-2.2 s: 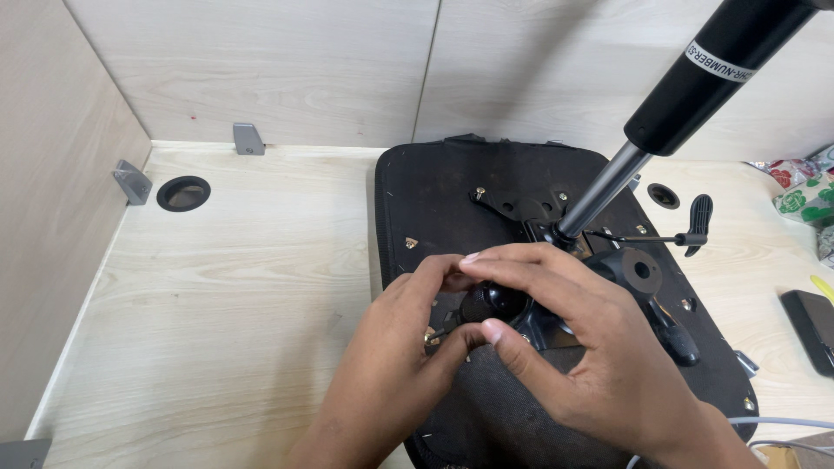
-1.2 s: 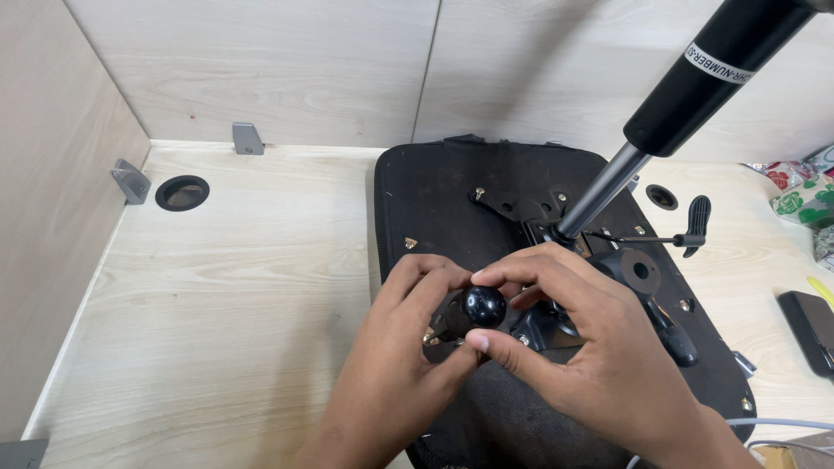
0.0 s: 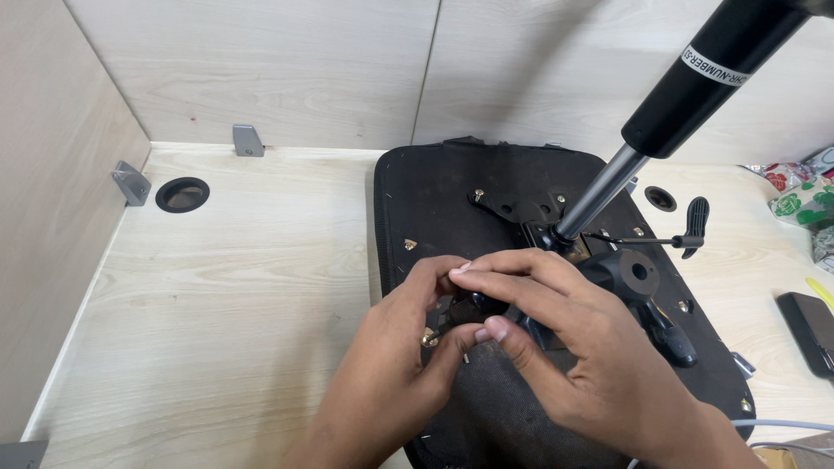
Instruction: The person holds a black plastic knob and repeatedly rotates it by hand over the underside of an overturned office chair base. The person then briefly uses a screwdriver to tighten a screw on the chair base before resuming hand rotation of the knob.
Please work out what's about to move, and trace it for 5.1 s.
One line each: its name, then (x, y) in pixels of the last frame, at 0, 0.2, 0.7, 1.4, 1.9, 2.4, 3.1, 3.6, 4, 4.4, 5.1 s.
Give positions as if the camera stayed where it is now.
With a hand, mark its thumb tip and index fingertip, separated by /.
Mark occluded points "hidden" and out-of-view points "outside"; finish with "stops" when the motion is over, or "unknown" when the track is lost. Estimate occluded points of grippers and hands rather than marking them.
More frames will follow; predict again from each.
screwdriver with glossy black knob-like handle: (477, 306) (480, 310) (487, 321) (478, 307) (470, 303) (465, 302) (464, 305) (466, 302) (464, 301) (467, 302) (477, 309)
left hand: (485, 327)/(475, 272) (509, 348)/(478, 281) (498, 351)/(495, 288) (496, 338)/(477, 278) (491, 327)/(465, 278) (495, 322)/(456, 251) (487, 330)/(448, 282) (479, 325)/(446, 285) (478, 329)/(445, 282) (479, 328)/(447, 282) (492, 335)/(461, 259)
right hand: (484, 331)/(458, 280) (482, 336)/(459, 287) (461, 359)/(489, 310) (472, 342)/(462, 287) (495, 320)/(462, 283) (493, 317)/(458, 281) (486, 324)/(451, 287) (481, 327)/(450, 279) (484, 327)/(449, 278) (487, 323)/(452, 278) (475, 342)/(480, 292)

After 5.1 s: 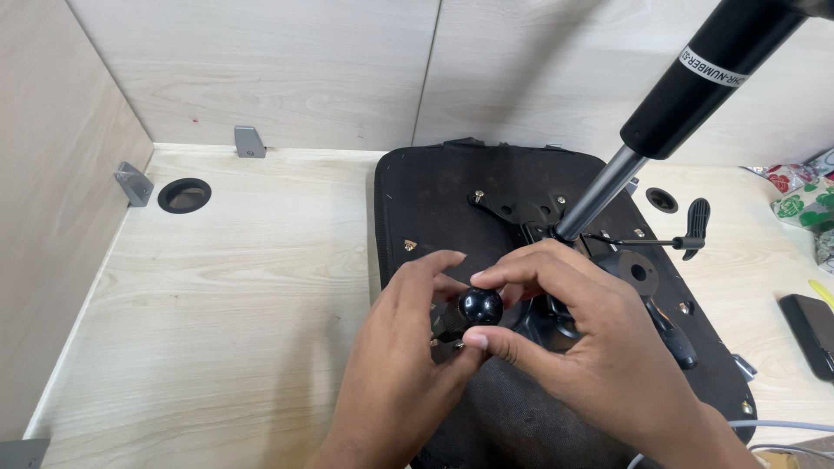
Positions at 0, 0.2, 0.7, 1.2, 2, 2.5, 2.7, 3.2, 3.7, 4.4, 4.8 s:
screwdriver with glossy black knob-like handle: (473, 310) (469, 308) (484, 298) (486, 308) (482, 311) (479, 307) (479, 312) (484, 305) (489, 298) (479, 301) (476, 301)
left hand: (488, 336)/(458, 260) (482, 338)/(455, 293) (480, 331)/(472, 265) (501, 339)/(477, 289) (486, 348)/(472, 297) (495, 342)/(479, 288) (493, 346)/(485, 283) (511, 351)/(482, 283) (482, 321)/(474, 267) (477, 331)/(466, 271) (502, 341)/(477, 280)
right hand: (472, 342)/(477, 293) (489, 343)/(474, 283) (489, 337)/(477, 264) (477, 335)/(481, 287) (472, 342)/(479, 287) (488, 338)/(484, 287) (477, 344)/(485, 294) (485, 331)/(477, 283) (481, 328)/(489, 269) (484, 342)/(476, 271) (496, 319)/(473, 276)

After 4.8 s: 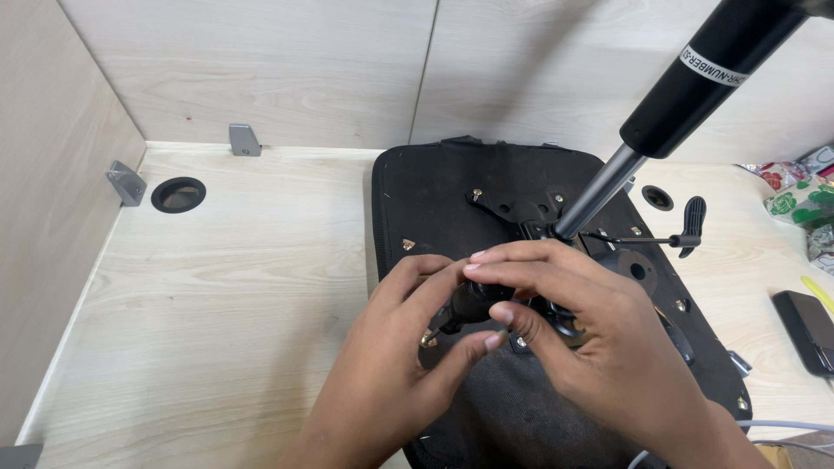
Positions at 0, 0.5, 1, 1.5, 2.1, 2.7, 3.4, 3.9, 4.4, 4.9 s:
screwdriver with glossy black knob-like handle: (474, 300) (478, 310) (475, 315) (487, 307) (478, 297) (471, 287) (486, 282) (470, 288) (480, 287) (465, 279)
left hand: (500, 339)/(475, 278) (492, 337)/(475, 241) (500, 345)/(488, 295) (492, 353)/(490, 281) (495, 325)/(481, 275) (486, 314)/(474, 270) (494, 323)/(484, 261) (483, 322)/(464, 296) (489, 320)/(469, 258) (475, 300)/(466, 256)
right hand: (495, 317)/(471, 275) (478, 339)/(461, 291) (476, 345)/(461, 297) (458, 341)/(487, 286) (481, 320)/(465, 274) (488, 303)/(463, 267) (458, 307)/(504, 276) (487, 314)/(453, 269) (455, 317)/(480, 268) (486, 293)/(458, 254)

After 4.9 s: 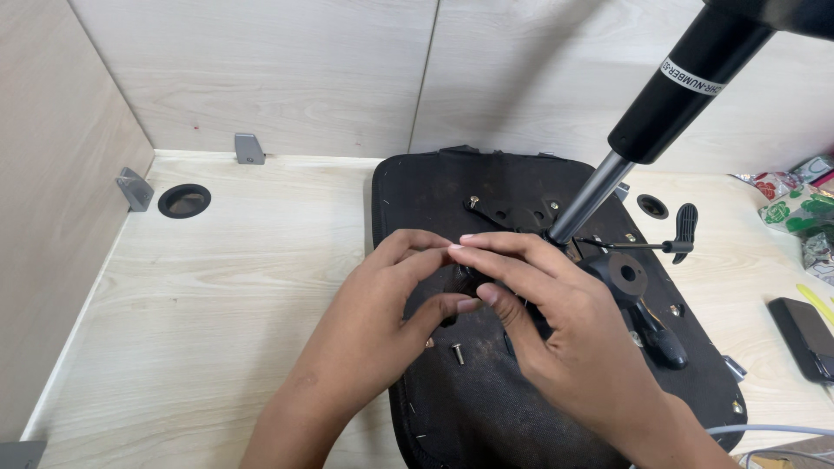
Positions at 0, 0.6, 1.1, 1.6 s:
screwdriver with glossy black knob-like handle: (463, 280) (476, 292) (468, 289) (471, 300)
left hand: (472, 300)/(464, 260) (505, 313)/(489, 260) (480, 318)/(470, 267) (484, 325)/(457, 283)
right hand: (482, 293)/(456, 256) (457, 316)/(466, 258) (479, 311)/(460, 266) (455, 334)/(458, 277)

